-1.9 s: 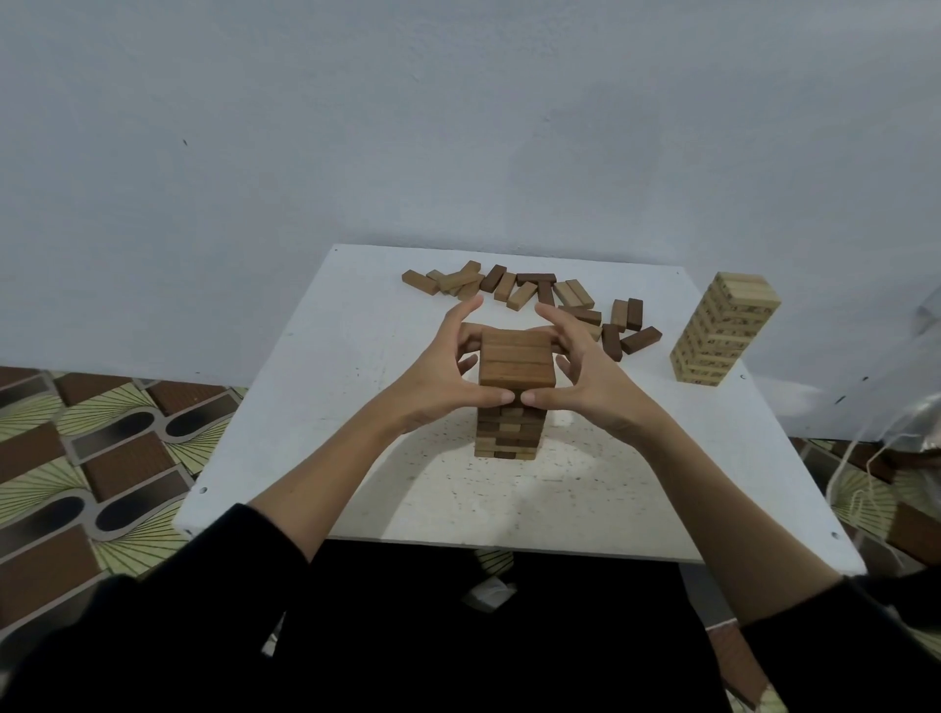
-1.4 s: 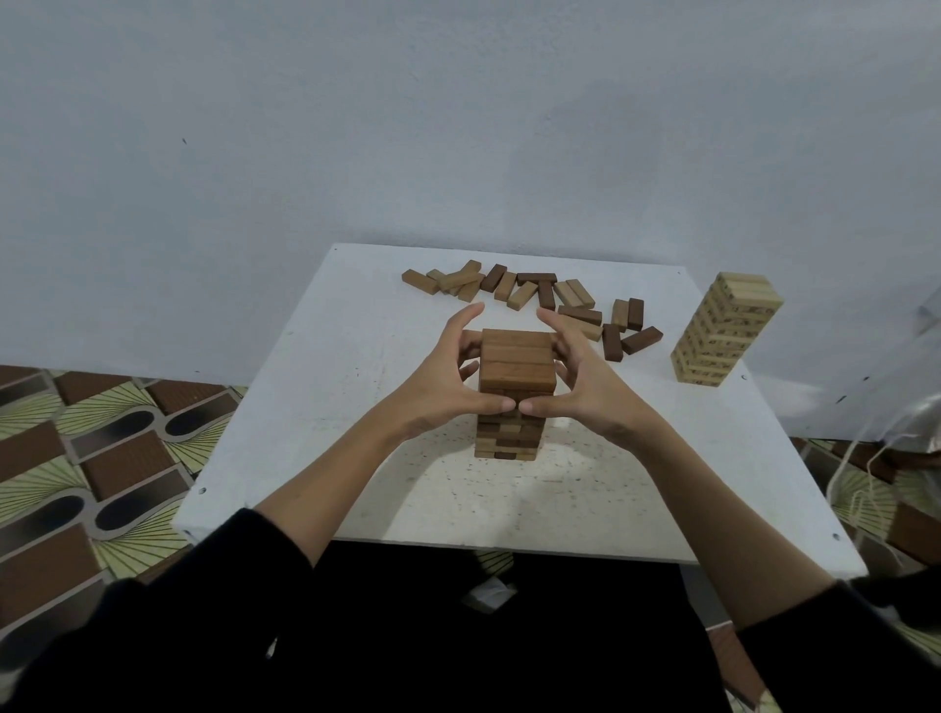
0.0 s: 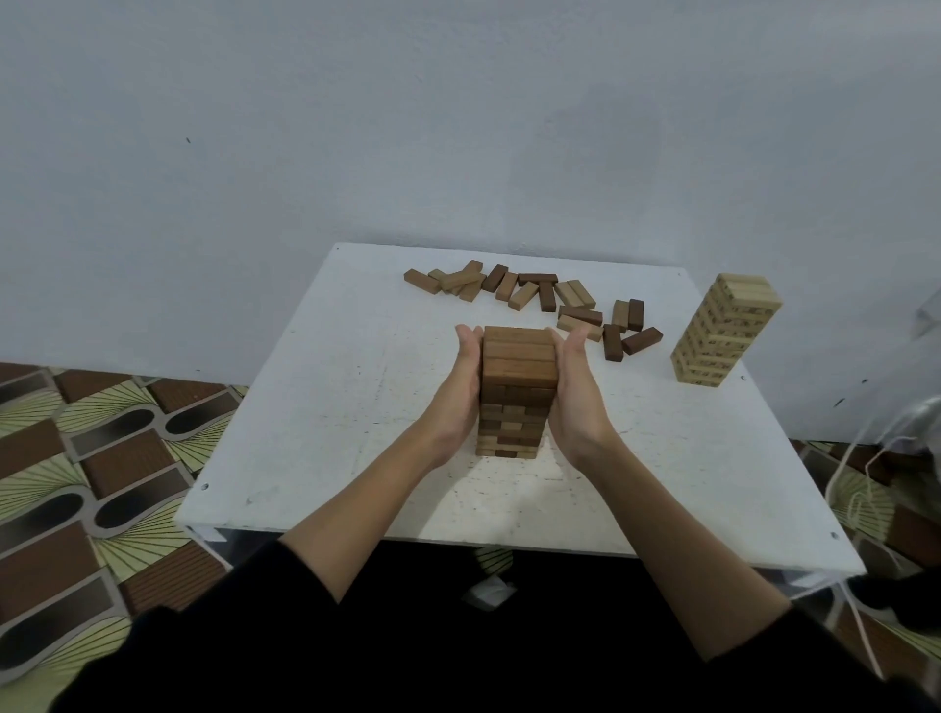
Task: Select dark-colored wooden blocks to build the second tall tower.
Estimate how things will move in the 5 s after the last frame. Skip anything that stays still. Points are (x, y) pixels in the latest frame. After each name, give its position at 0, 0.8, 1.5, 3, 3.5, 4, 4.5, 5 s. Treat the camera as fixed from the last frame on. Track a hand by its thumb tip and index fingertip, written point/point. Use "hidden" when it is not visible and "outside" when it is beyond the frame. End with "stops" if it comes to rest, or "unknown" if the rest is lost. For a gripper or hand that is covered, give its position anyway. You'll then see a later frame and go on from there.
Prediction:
light brown wooden block: (523, 295) (523, 295) (524, 280) (499, 320) (473, 318) (482, 321) (484, 320) (494, 256)
light tan wooden block: (579, 326) (579, 326) (558, 306) (513, 320) (515, 311) (513, 320) (514, 320) (535, 255)
dark brown wooden block: (581, 315) (581, 315) (562, 302) (527, 324) (501, 313) (497, 325) (499, 324) (515, 260)
left hand: (471, 323)/(516, 331) (459, 349)/(458, 343) (514, 314)/(520, 293) (512, 353)/(505, 291) (487, 352)/(478, 290) (496, 353)/(488, 287) (498, 351)/(489, 283) (512, 295)/(502, 197)
right hand: (575, 321)/(525, 325) (571, 343)/(564, 328) (560, 310)/(564, 302) (509, 352)/(522, 300) (482, 336)/(495, 282) (500, 353)/(508, 296) (494, 346)/(501, 294) (513, 293)/(516, 221)

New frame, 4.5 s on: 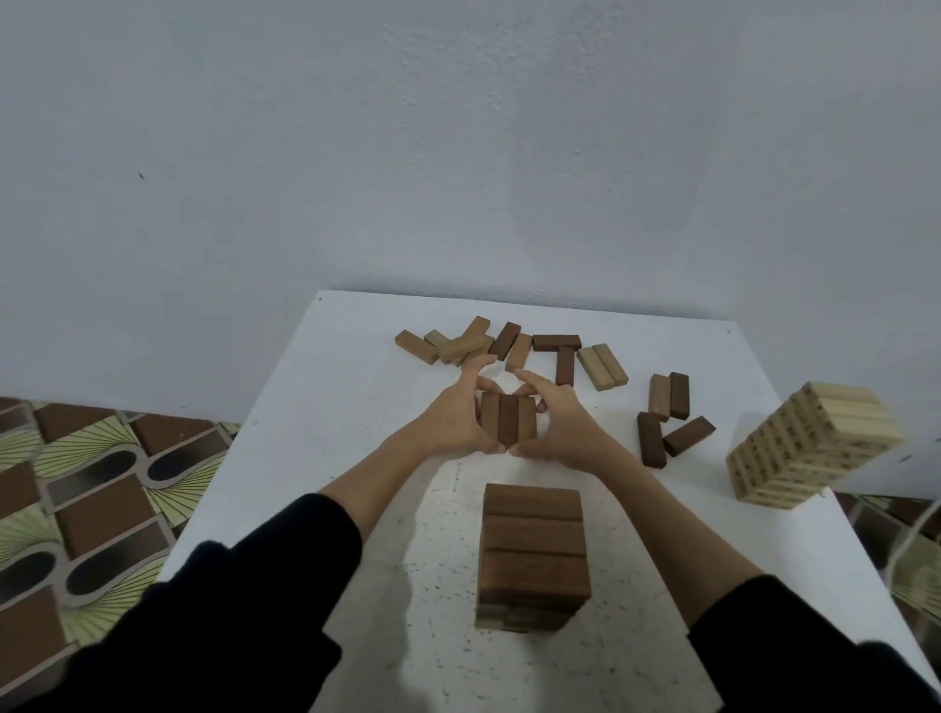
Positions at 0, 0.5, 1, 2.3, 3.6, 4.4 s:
light brown wooden block: (490, 418) (501, 382) (501, 520) (503, 530) stops
light tan wooden block: (528, 419) (559, 381) (572, 511) (576, 528) (574, 535) (574, 535)
dark brown wooden block: (509, 419) (530, 382) (535, 516) (539, 531) stops
left hand: (507, 451)/(497, 359) (525, 427)/(513, 285) (529, 559)/(516, 387) (531, 581)/(511, 413) (459, 468)/(559, 515) (479, 477)/(575, 527)
right hand: (503, 446)/(512, 371) (527, 424)/(533, 315) (535, 561)/(535, 420) (537, 591)/(541, 437) (626, 503)/(513, 525) (609, 506)/(518, 480)

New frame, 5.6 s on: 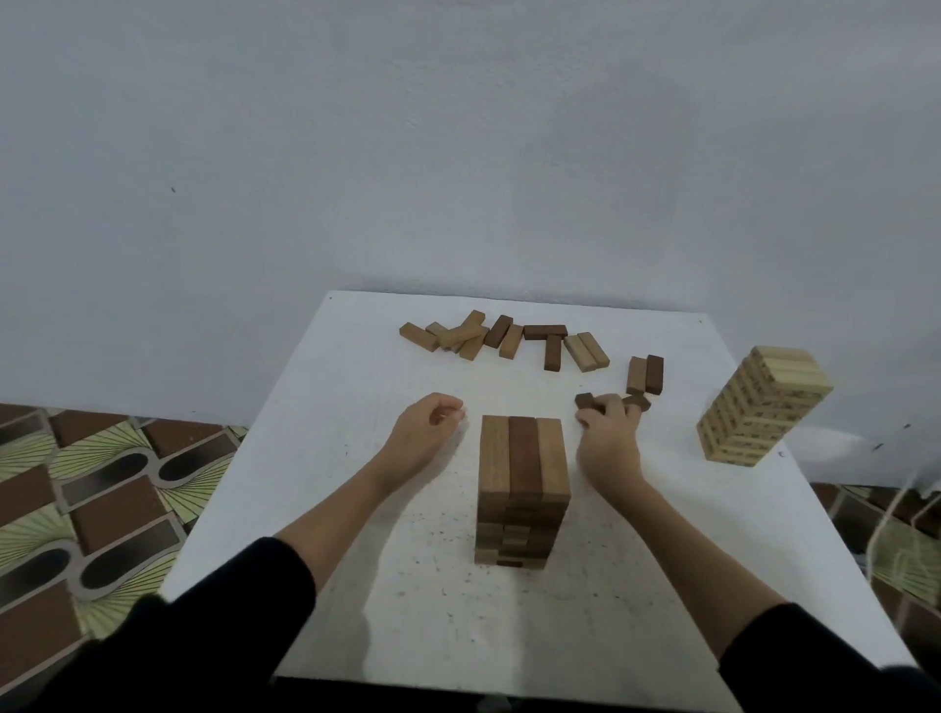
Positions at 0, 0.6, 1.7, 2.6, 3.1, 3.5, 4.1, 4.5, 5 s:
dark brown wooden block: (588, 403) (507, 409) (499, 377) (503, 406) (502, 406) (503, 406) (504, 407) (504, 408) (505, 398)
dark brown wooden block: (635, 403) (533, 394) (511, 380) (509, 392) (504, 392) (504, 392) (504, 392) (504, 393) (505, 384)
dark brown wooden block: (553, 353) (552, 351) (525, 378) (496, 378) (502, 377) (503, 378) (503, 377) (504, 378) (504, 370)
left hand: (455, 410)/(460, 402) (514, 432)/(509, 388) (526, 407)/(512, 374) (499, 423)/(489, 355) (497, 415)/(484, 352) (499, 414)/(485, 352) (500, 415)/(485, 351) (498, 417)/(481, 349) (498, 411)/(480, 344)
right hand: (597, 424)/(586, 409) (564, 377)/(541, 352) (541, 384)/(526, 385) (510, 413)/(528, 364) (507, 413)/(527, 362) (508, 415)/(529, 362) (511, 416)/(530, 363) (508, 420)/(530, 350) (512, 410)/(529, 345)

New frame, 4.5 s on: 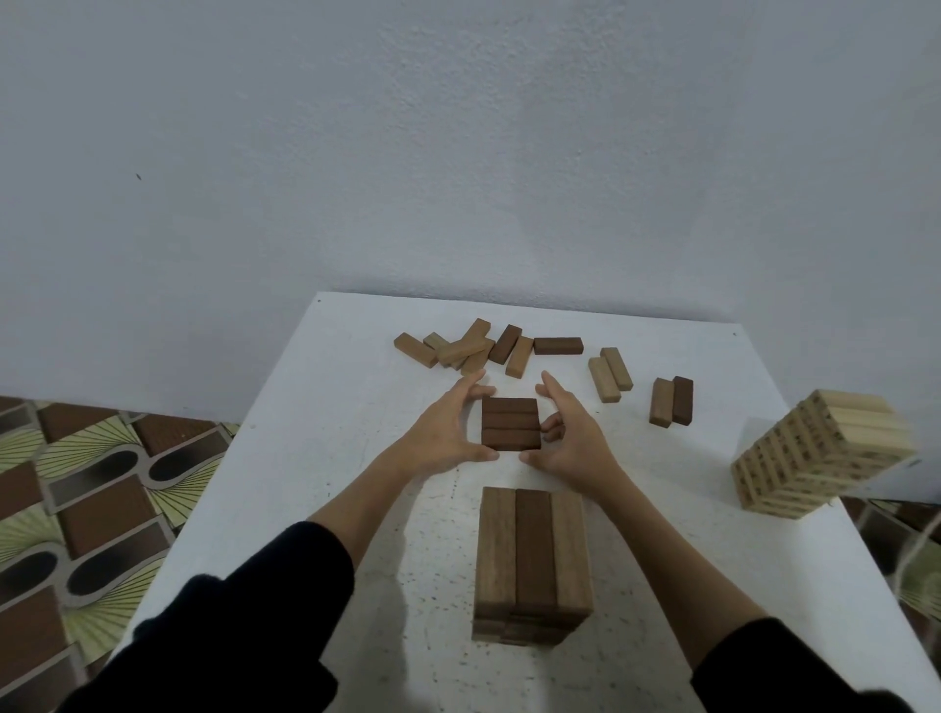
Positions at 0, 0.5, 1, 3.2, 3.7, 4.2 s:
dark brown wooden block: (510, 440) (511, 432) (535, 451) (538, 583) stops
dark brown wooden block: (510, 422) (511, 415) (533, 420) (538, 539) stops
dark brown wooden block: (510, 406) (511, 399) (531, 393) (537, 501) stops
left hand: (503, 453)/(485, 371) (503, 450)/(484, 366) (500, 467)/(479, 330) (537, 563)/(480, 439) unknown
right hand: (514, 453)/(541, 372) (520, 447)/(540, 368) (542, 480)/(574, 339) (553, 568)/(584, 440) unknown

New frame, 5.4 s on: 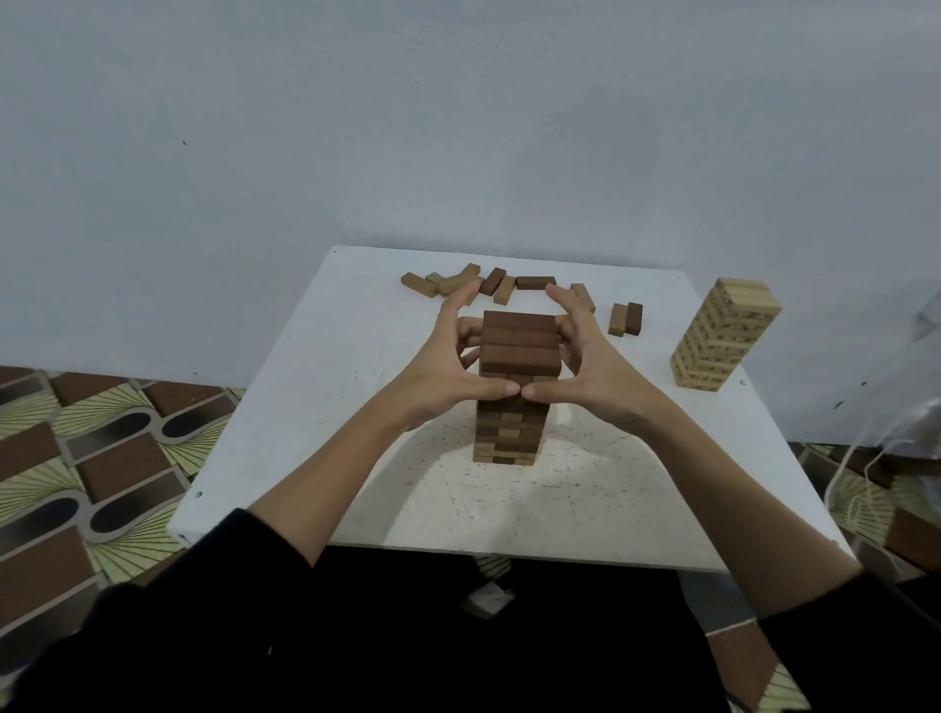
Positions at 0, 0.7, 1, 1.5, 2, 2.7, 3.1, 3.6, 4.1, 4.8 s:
light tan wooden block: (571, 303) (571, 303) (571, 303) (572, 299) (519, 317) (519, 323) (515, 324) (516, 311) (509, 232) (498, 319)
light tan wooden block: (582, 297) (582, 297) (582, 297) (583, 286) (536, 305) (534, 313) (530, 319) (531, 308) (531, 227) (524, 318)
medium brown wooden block: (617, 319) (617, 319) (622, 315) (626, 310) (630, 306) (548, 321) (544, 325) (545, 313) (554, 232) (549, 319)
left hand: (520, 393)/(488, 286) (525, 385)/(484, 280) (478, 292)/(480, 290) (465, 318)/(468, 316) (529, 339)/(534, 307) (527, 343)/(533, 311) (526, 346)/(529, 301) (529, 335)/(531, 282) (526, 264)/(526, 177) (515, 352)/(515, 253)
right hand: (518, 392)/(543, 288) (516, 386)/(539, 276) (567, 304)/(581, 281) (582, 310)/(581, 282) (598, 315)/(593, 308) (539, 337)/(549, 293) (526, 342)/(540, 293) (527, 333)/(539, 279) (530, 261)/(543, 171) (523, 351)/(530, 257)

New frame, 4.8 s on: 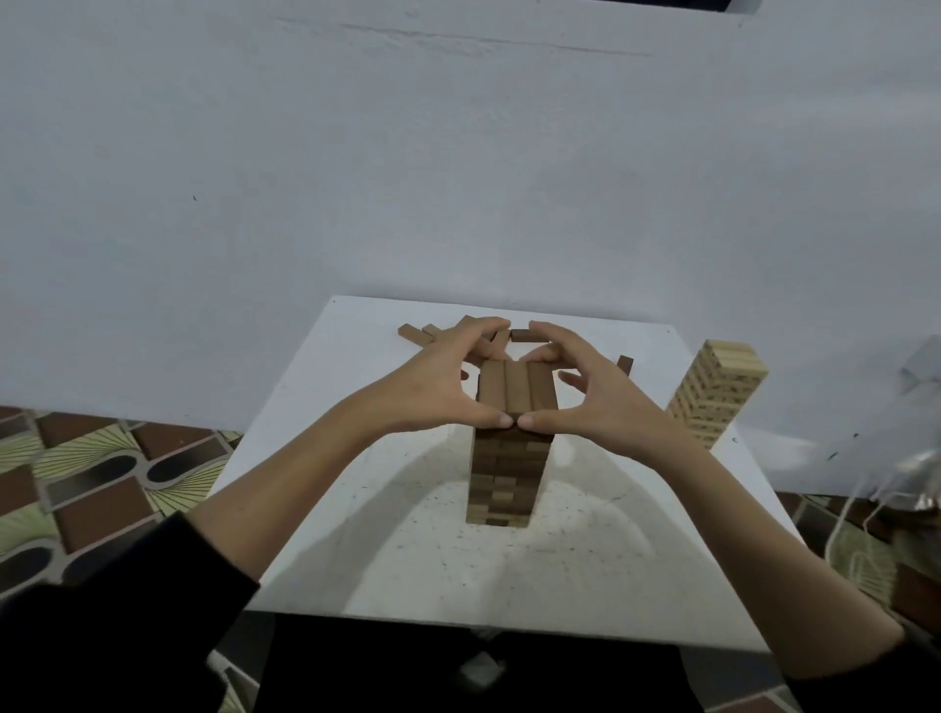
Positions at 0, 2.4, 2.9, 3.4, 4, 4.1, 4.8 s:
dark brown wooden block: (625, 366) (625, 366) (625, 366) (625, 366) (623, 367) (598, 358) (523, 348)

